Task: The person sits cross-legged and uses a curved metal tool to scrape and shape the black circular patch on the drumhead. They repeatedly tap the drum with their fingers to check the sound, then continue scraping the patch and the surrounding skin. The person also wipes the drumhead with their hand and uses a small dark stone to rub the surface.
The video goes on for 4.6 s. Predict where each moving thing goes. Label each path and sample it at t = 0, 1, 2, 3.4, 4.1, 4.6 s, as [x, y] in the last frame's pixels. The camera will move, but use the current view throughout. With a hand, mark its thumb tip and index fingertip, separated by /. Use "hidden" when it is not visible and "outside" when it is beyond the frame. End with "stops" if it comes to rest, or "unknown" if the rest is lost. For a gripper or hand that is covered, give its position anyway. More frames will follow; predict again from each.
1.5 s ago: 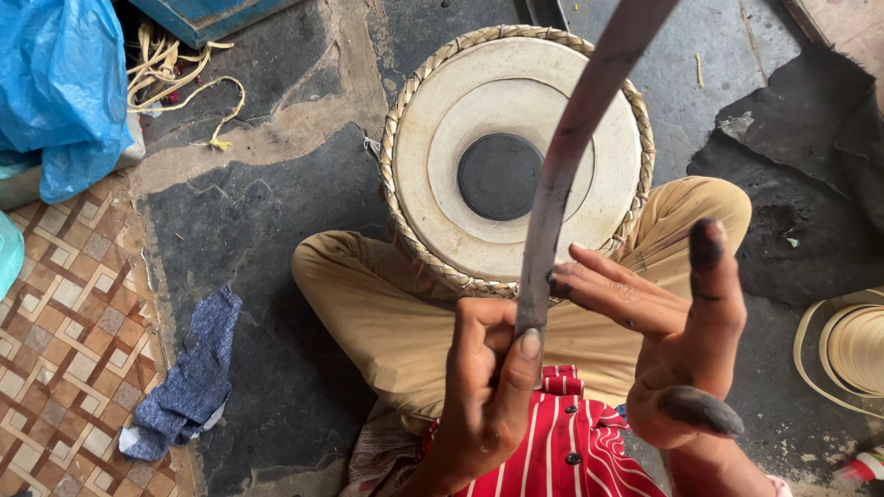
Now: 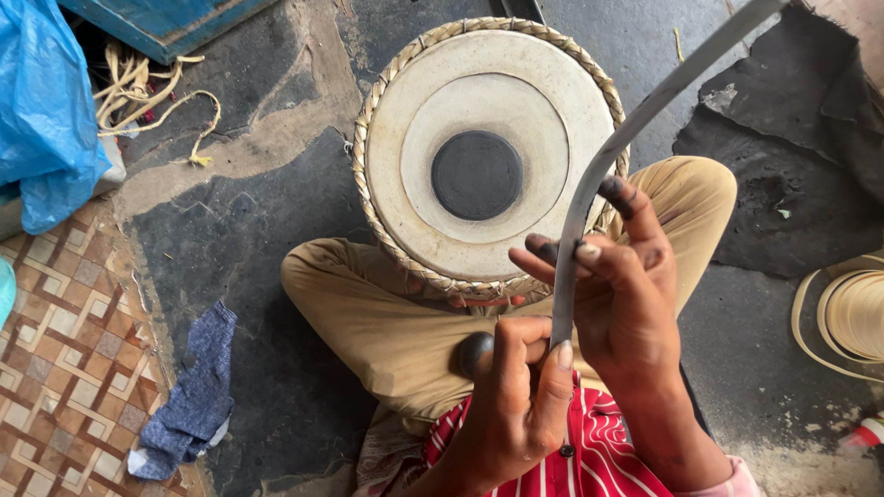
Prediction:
curved metal scraper blade: [608, 155] [333, 168] [248, 172] [633, 305] hidden hidden
left hand: [564, 351]/[554, 336] [389, 308]/[377, 297] [322, 284]/[313, 283] [594, 338]/[587, 304] [368, 117]/[342, 72] [393, 116]/[385, 84]
right hand: [588, 248]/[600, 181] [824, 178]/[815, 172] [790, 183]/[797, 178] [708, 275]/[688, 260] [743, 264]/[742, 248] [503, 264]/[494, 216]

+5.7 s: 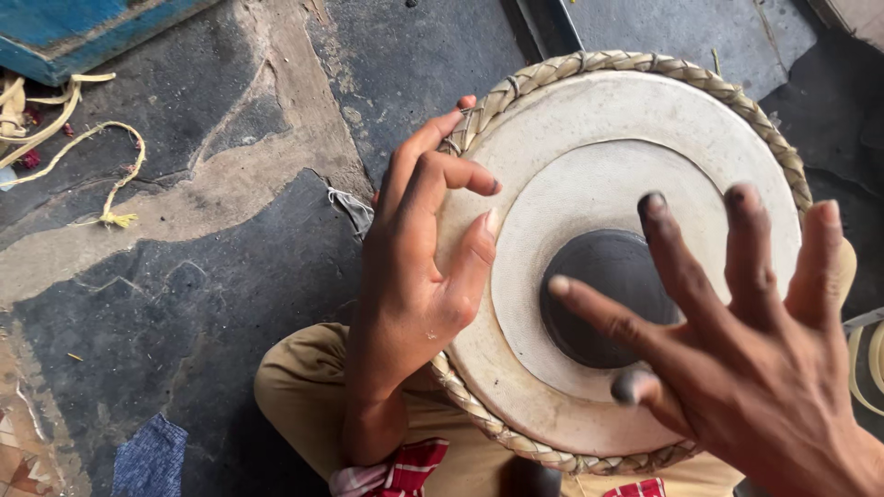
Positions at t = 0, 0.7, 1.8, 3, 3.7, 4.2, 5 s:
tabla drum with black patch and braided rim: [617, 262] [617, 266] [620, 254] [601, 271] [609, 265] [613, 269] [608, 281]
left hand: [480, 217]/[478, 195] [392, 173]/[337, 116] [522, 235]/[476, 163] [351, 223]/[322, 211] [511, 234]/[453, 136] [504, 225]/[454, 137] [422, 174]/[371, 105]
right hand: [604, 388]/[570, 309] [729, 321]/[728, 256] [692, 363]/[686, 245] [749, 268]/[764, 186] [642, 336]/[617, 235] [644, 357]/[618, 265] [686, 301]/[643, 230]

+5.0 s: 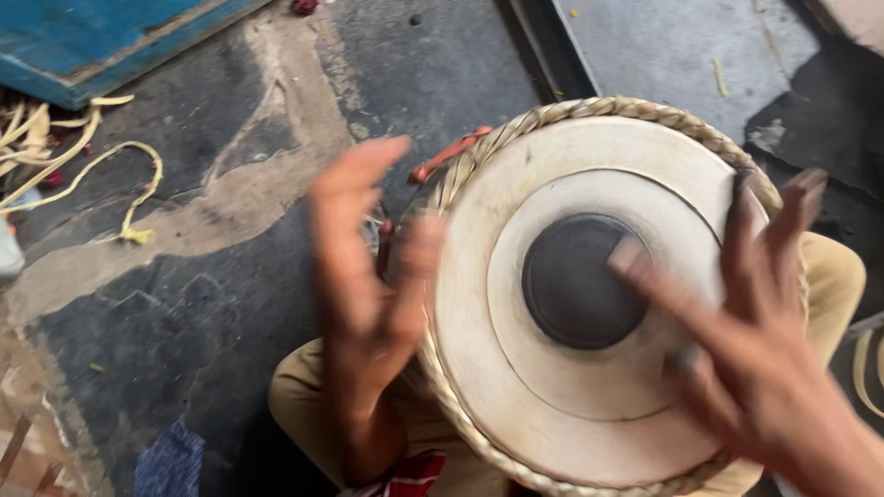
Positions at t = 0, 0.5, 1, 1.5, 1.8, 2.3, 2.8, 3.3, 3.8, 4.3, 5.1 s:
left hand: [430, 219]/[382, 155] [493, 246]/[447, 177] [488, 252]/[447, 199] [477, 258]/[443, 218] [473, 261]/[442, 220] [475, 262]/[443, 221] [475, 264]/[451, 224] [477, 257]/[450, 221] [480, 255]/[451, 222] [480, 259]/[450, 234] [483, 257]/[452, 226]
right hand: [679, 328]/[638, 263] [596, 382]/[554, 302] [604, 424]/[567, 320] [591, 411]/[562, 309] [614, 363]/[610, 263] [618, 362]/[613, 265] [623, 335]/[595, 268] [633, 331]/[602, 259] [648, 344]/[613, 267] [643, 360]/[618, 276] [612, 389]/[594, 306]

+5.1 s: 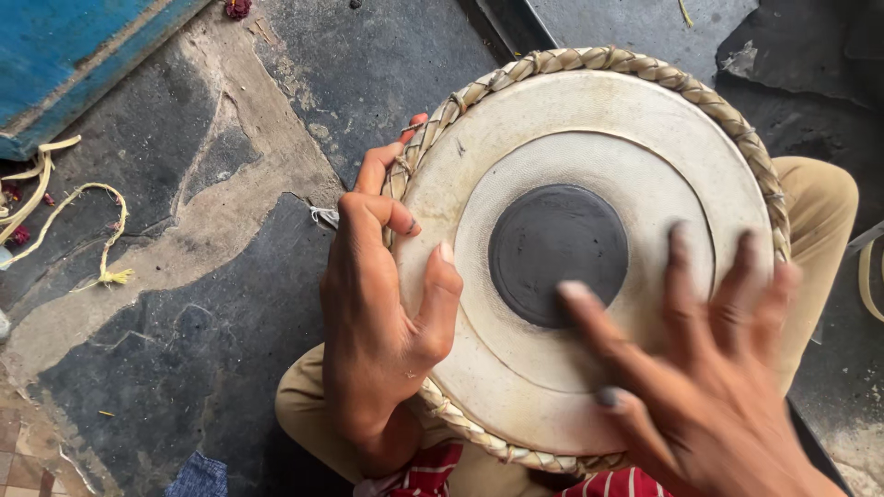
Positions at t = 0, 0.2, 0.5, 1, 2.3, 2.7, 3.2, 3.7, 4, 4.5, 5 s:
tabla drum with black patch and braided rim: [583, 260] [588, 258] [590, 262] [593, 256] [594, 252] [597, 251] [598, 251] [599, 246] [600, 249] [596, 258] [598, 263]
left hand: [438, 249]/[398, 223] [447, 254]/[410, 227] [444, 260]/[408, 225] [386, 224]/[362, 245] [446, 222]/[405, 179] [443, 227]/[400, 201] [446, 226]/[400, 202] [443, 226]/[406, 195] [448, 229]/[410, 209] [448, 238]/[415, 204] [450, 240]/[417, 204]
right hand: [594, 363]/[563, 280] [603, 305]/[563, 234] [576, 362]/[552, 276] [800, 346]/[847, 216] [609, 403]/[568, 303] [627, 337]/[611, 240] [602, 341]/[571, 256] [613, 368]/[587, 265] [602, 393]/[576, 294] [618, 369]/[588, 274] [629, 380]/[622, 278]

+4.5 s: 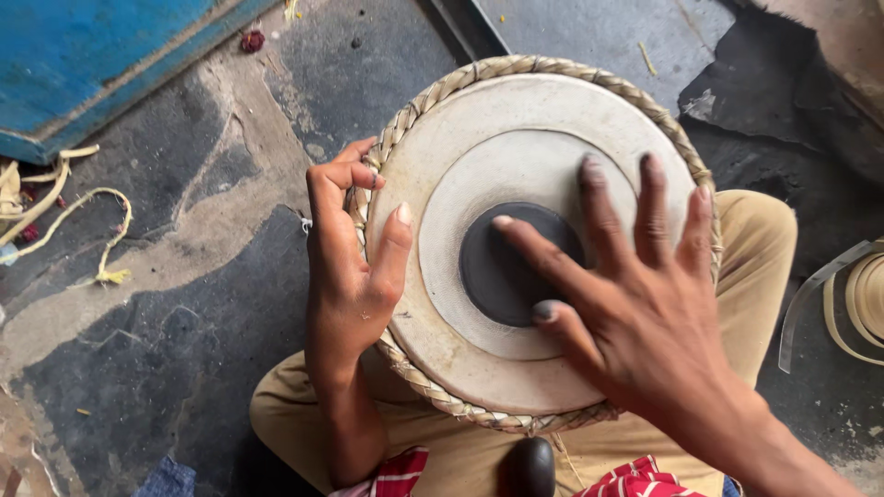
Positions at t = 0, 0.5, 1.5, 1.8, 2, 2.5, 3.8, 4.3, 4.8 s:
left hand: [398, 211]/[371, 180] [401, 214]/[373, 181] [396, 219]/[370, 184] [395, 223]/[372, 184] [395, 223]/[371, 192] [425, 215]/[390, 169] [654, 184]/[620, 57] [636, 241]/[593, 147] [633, 358]/[554, 235]
right hand: [543, 331]/[518, 247] [547, 335]/[538, 243] [529, 342]/[506, 261] [524, 380]/[528, 273] [539, 343]/[530, 251] [689, 270]/[796, 198] [650, 85]/[625, 94] [665, 81]/[638, 110] [845, 301]/[872, 278]

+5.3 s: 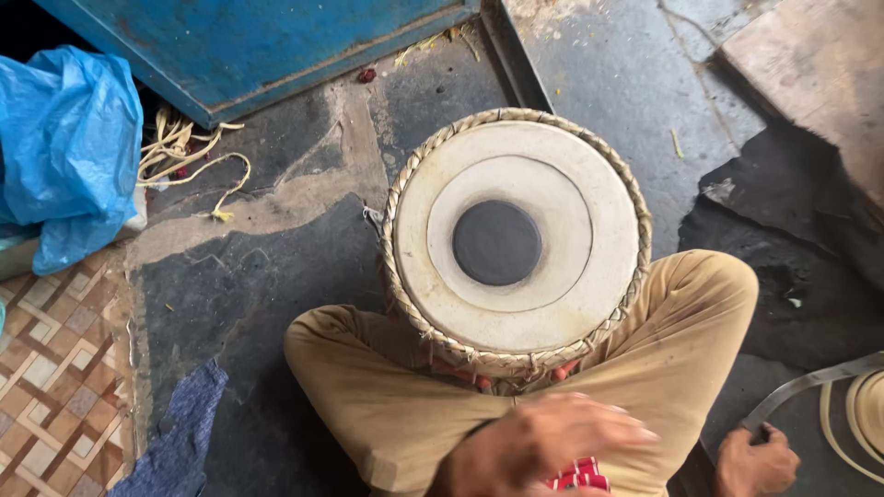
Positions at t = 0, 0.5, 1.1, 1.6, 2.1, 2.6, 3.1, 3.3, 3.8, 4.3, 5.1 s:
curved metal scraper blade: [811, 380] [837, 365] [855, 393] [573, 232] [535, 214] [532, 225] [530, 225] [531, 227] [526, 225] [507, 223] [512, 222]
left hand: outside/[645, 452] [562, 478]/[582, 432] [523, 358]/[537, 323] [489, 209]/[500, 163] [448, 169]/[462, 160] [447, 177]/[464, 167] [445, 181]/[463, 169] [453, 184]/[467, 171] [437, 190]/[456, 176] [406, 221]/[426, 202] [401, 268]/[409, 248]
right hand: [754, 419]/[779, 425] [865, 462]/[821, 402] [825, 460]/[810, 455] [642, 335]/[662, 308] [564, 291]/[572, 259] [558, 318]/[564, 291] [563, 317]/[569, 293] [565, 317]/[571, 293] [565, 318]/[572, 299] [572, 305]/[570, 285] [589, 261]/[626, 201]

